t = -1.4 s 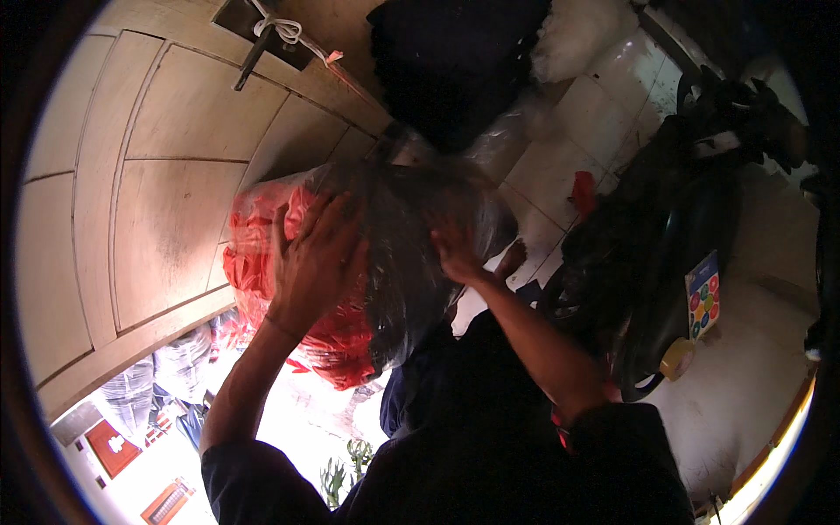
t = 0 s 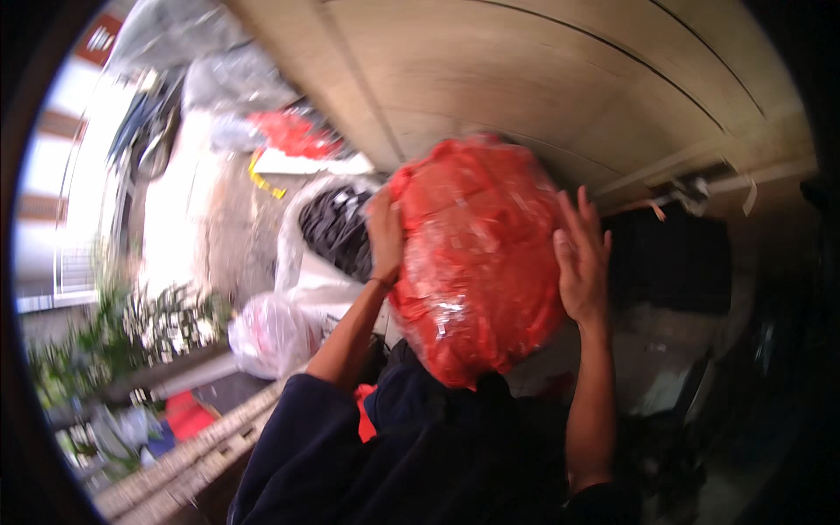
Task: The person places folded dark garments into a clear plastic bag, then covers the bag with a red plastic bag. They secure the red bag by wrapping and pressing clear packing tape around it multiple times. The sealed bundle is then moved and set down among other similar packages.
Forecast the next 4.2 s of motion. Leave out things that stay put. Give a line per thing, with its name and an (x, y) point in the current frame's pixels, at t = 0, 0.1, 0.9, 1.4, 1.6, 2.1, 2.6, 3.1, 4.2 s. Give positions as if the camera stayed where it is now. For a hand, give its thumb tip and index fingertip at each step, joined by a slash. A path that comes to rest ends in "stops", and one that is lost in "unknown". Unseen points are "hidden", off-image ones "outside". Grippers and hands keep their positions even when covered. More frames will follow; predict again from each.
large red and gray plastic-wrapped bundle: (475, 260) (482, 261) (556, 263) (564, 274) (562, 274) (520, 236) stops
open clear bag of dark garments: (331, 236) (331, 236) (331, 236) (331, 236) (331, 236) (331, 236) (356, 233) (344, 254) (242, 286)
left hand: (397, 208)/(389, 189) (412, 213)/(398, 195) (495, 280)/(471, 246) (450, 275)/(453, 259) (351, 268)/(346, 262) (315, 261)/(281, 258) (320, 254)/(316, 259) (302, 281)/(312, 292) (223, 325)/(234, 328)
right hand: (567, 243)/(574, 206) (549, 238)/(554, 207) (660, 250)/(655, 232) (649, 267)/(654, 249) (649, 266)/(657, 254) (406, 242)/(421, 232) (427, 222)/(447, 231) (421, 249)/(432, 265) (272, 256)/(282, 266)

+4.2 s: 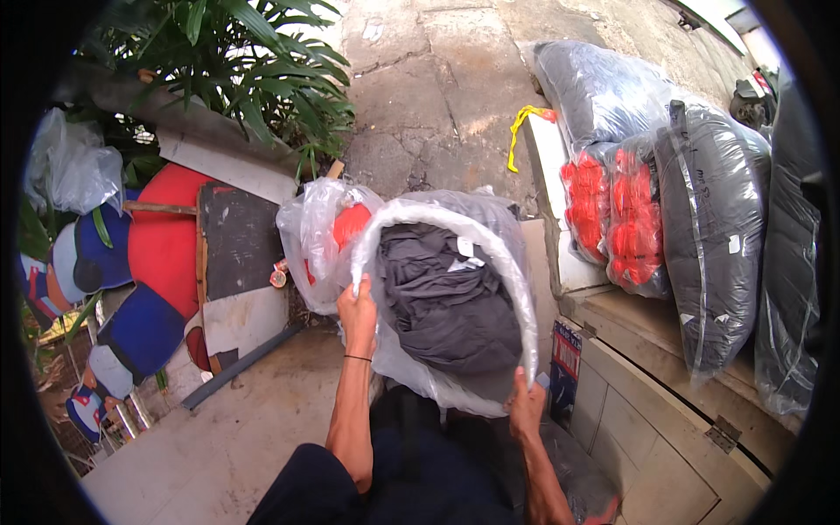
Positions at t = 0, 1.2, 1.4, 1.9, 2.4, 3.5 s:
large red and gray plastic-wrapped bundle: (575, 486) (575, 486) (575, 486) outside outside (551, 498)
open clear bag of dark garments: (446, 295) (408, 248) stops
left hand: (365, 275)/(372, 296) (526, 400)/(526, 383) (589, 505)/(607, 489) (594, 507)/(608, 492) (597, 497)/(605, 480) (596, 406)/(580, 391)
right hand: (522, 367)/(517, 392) (581, 500)/(582, 485) outside outside outside outside

